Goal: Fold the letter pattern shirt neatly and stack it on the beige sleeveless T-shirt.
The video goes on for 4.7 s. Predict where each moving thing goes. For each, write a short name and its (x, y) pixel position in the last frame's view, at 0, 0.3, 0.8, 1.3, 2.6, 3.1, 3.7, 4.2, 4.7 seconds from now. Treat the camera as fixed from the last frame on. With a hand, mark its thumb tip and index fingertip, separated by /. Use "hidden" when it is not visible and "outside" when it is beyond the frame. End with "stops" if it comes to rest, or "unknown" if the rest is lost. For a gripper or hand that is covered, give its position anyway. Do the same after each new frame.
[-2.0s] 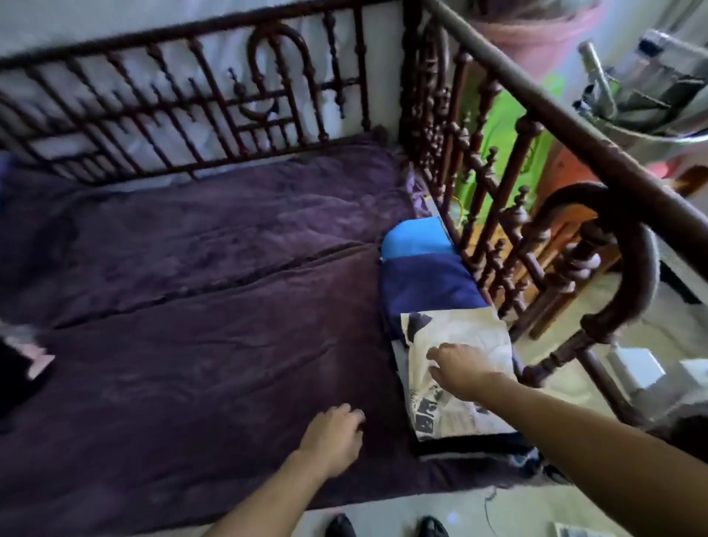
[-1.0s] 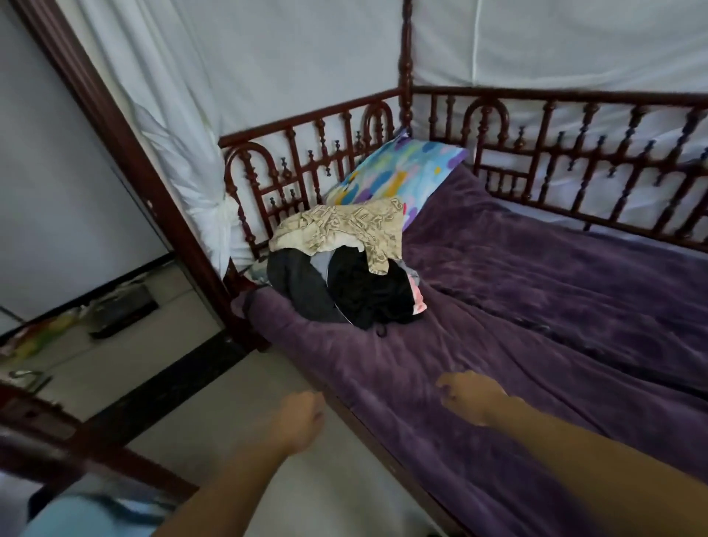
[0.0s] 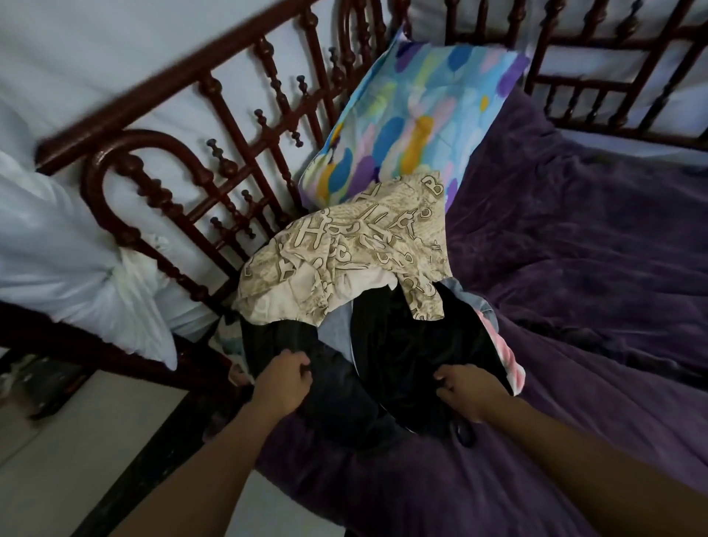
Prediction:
beige letter pattern shirt: (354, 244) (354, 244) (333, 269) (393, 358) (378, 370) (371, 383) (416, 375) (445, 352) (505, 412)
left hand: (308, 370)/(308, 363) (270, 291)/(256, 263) (261, 321)/(252, 323) (356, 351)/(362, 336) (293, 306)/(290, 294) (310, 356)/(322, 343) (400, 262)/(419, 201) (532, 152)/(513, 168) (530, 259)/(556, 130)
right hand: (437, 389)/(433, 375) (358, 321)/(364, 299) (332, 302)/(335, 307) (443, 339)/(446, 336) (488, 383)/(495, 383) (423, 393)/(426, 379) (467, 250)/(456, 230) (468, 343)/(492, 355) outside

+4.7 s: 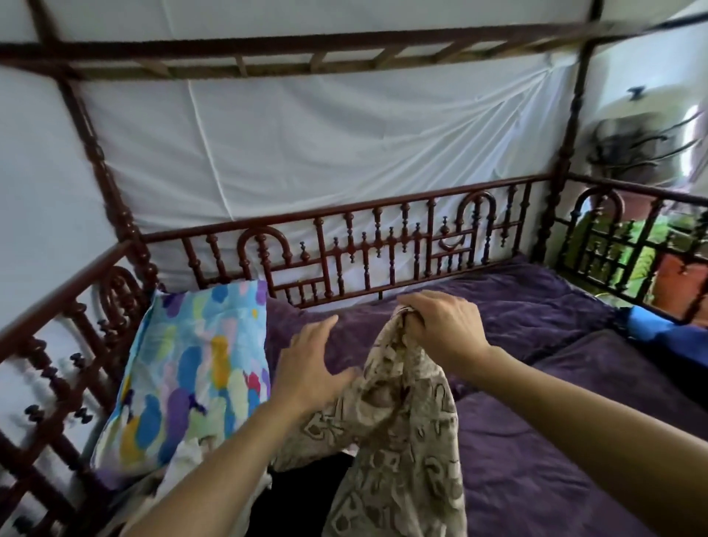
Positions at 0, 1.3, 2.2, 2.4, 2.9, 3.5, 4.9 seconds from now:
beige letter pattern shirt: (398, 432) (597, 308) (614, 394) (639, 411) (674, 434) (627, 453) (591, 421)
left hand: (360, 364)/(334, 317) (493, 180)/(486, 184) (566, 318)/(568, 319) (610, 338)/(608, 341) (668, 373)/(652, 361) (539, 444)/(515, 434) (466, 356)/(462, 361)
right hand: (409, 308)/(399, 301) (693, 187)/(685, 164) outside/(704, 389) outside outside (599, 406)/(587, 391) (556, 366)/(555, 368)

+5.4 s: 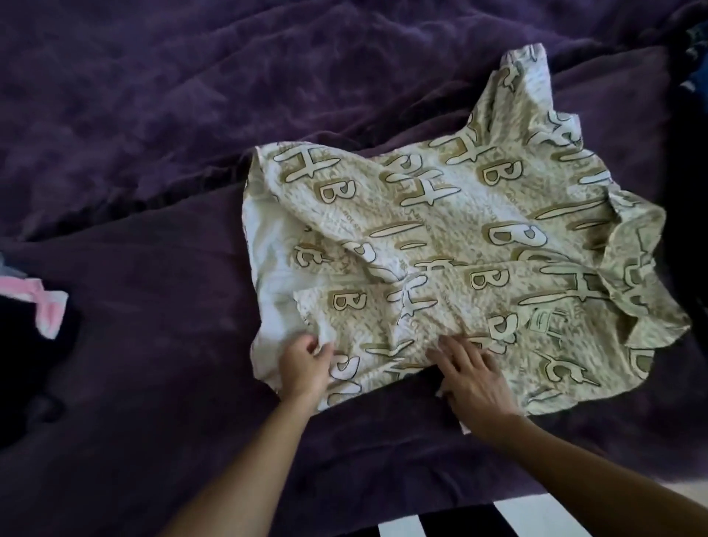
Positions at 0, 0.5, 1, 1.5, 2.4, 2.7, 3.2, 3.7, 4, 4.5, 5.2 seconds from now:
beige letter pattern shirt: (454, 260) (439, 274) (428, 290) (403, 329) (446, 253) (443, 281) (439, 257) (429, 316) (401, 289) (402, 313) (391, 301)
left hand: (329, 339)/(324, 349) (335, 415)/(298, 376) (284, 394)/(285, 381) (248, 481)/(255, 444) (578, 249)/(580, 215) (604, 346)/(576, 328) (603, 253)/(627, 210) (461, 226)/(473, 203) (443, 339)/(455, 309) (419, 465)/(420, 426) (329, 458)/(332, 447)
right hand: (451, 398)/(435, 362) (537, 395)/(534, 368) (601, 420)/(580, 394) (554, 534)/(520, 500) (663, 351)/(673, 366) (640, 369)/(639, 375) (637, 344)/(644, 334) (548, 405)/(535, 359) (520, 380)/(502, 344) (533, 498)/(527, 482) (513, 439)/(501, 383)

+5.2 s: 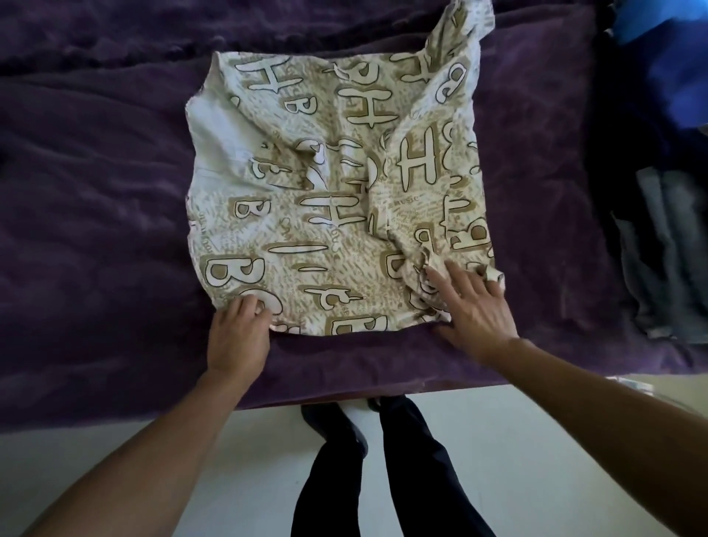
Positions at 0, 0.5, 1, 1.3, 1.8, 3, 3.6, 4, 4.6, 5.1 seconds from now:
beige letter pattern shirt: (337, 194) (352, 145) (352, 162) (348, 174) (349, 181) (356, 195) (251, 193) (270, 202) (271, 205) (565, 25)
left hand: (251, 335)/(257, 327) (209, 146)/(213, 132) (288, 203)/(283, 175) (288, 206)/(283, 178) (254, 81)/(240, 49) (287, 223)/(287, 208) (134, 234)/(131, 223) (222, 199)/(219, 169) (245, 185)/(232, 159) (504, 13)/outside
right hand: (440, 331)/(433, 273) (442, 136)/(435, 107) (469, 50)/(472, 70) outside (404, 66)/(419, 49) (465, 163)/(474, 153) (247, 168)/(238, 146) (298, 207)/(302, 176) (309, 186)/(332, 144) (652, 41)/(653, 45)

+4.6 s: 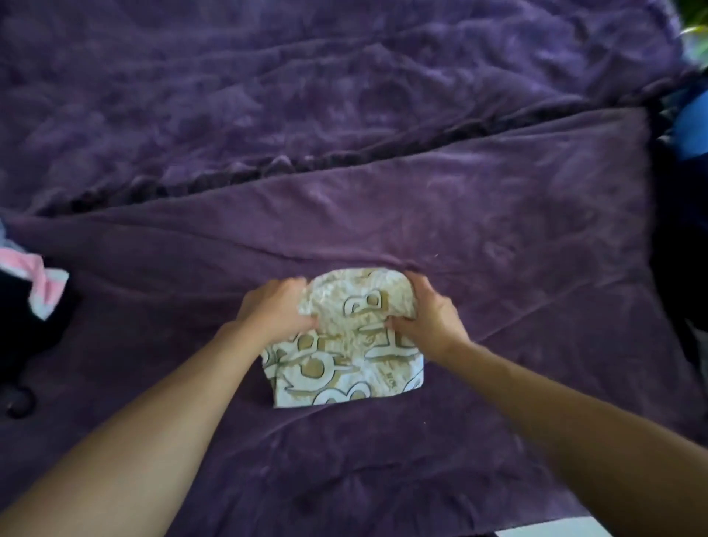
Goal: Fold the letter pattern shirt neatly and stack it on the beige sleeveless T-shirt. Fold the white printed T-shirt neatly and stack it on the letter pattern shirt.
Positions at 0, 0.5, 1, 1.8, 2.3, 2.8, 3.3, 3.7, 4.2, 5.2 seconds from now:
beige letter pattern shirt: (348, 338) (692, 255) outside outside stops
left hand: (321, 319)/(304, 288) (644, 245)/(616, 225) outside outside (604, 493)/(553, 451) unknown
right hand: (388, 320)/(405, 273) outside outside outside (699, 349)/(657, 322) outside outside outside outside unknown

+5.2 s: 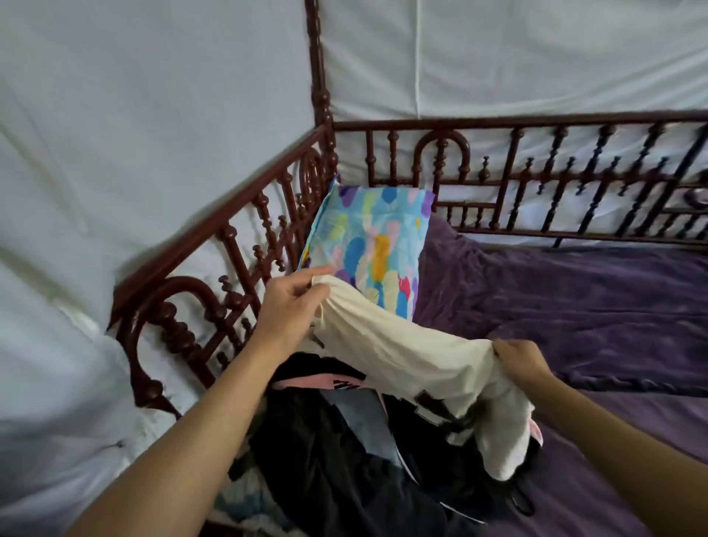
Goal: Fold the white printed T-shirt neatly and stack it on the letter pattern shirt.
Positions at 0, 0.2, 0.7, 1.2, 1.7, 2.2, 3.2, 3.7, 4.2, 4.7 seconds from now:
white printed T-shirt: (420, 365) (445, 410) (440, 380) (525, 331) (666, 401) outside outside outside outside outside
left hand: (329, 288)/(341, 281) (428, 273)/(417, 283) (450, 193)/(476, 168) (554, 166)/(573, 147) (612, 235)/(620, 245) outside outside outside outside/(690, 438) (627, 395)/(616, 394)
right hand: (495, 343)/(498, 361) (497, 361)/(498, 342) (508, 324)/(508, 328) (689, 309)/(672, 323) outside outside outside outside outside outside

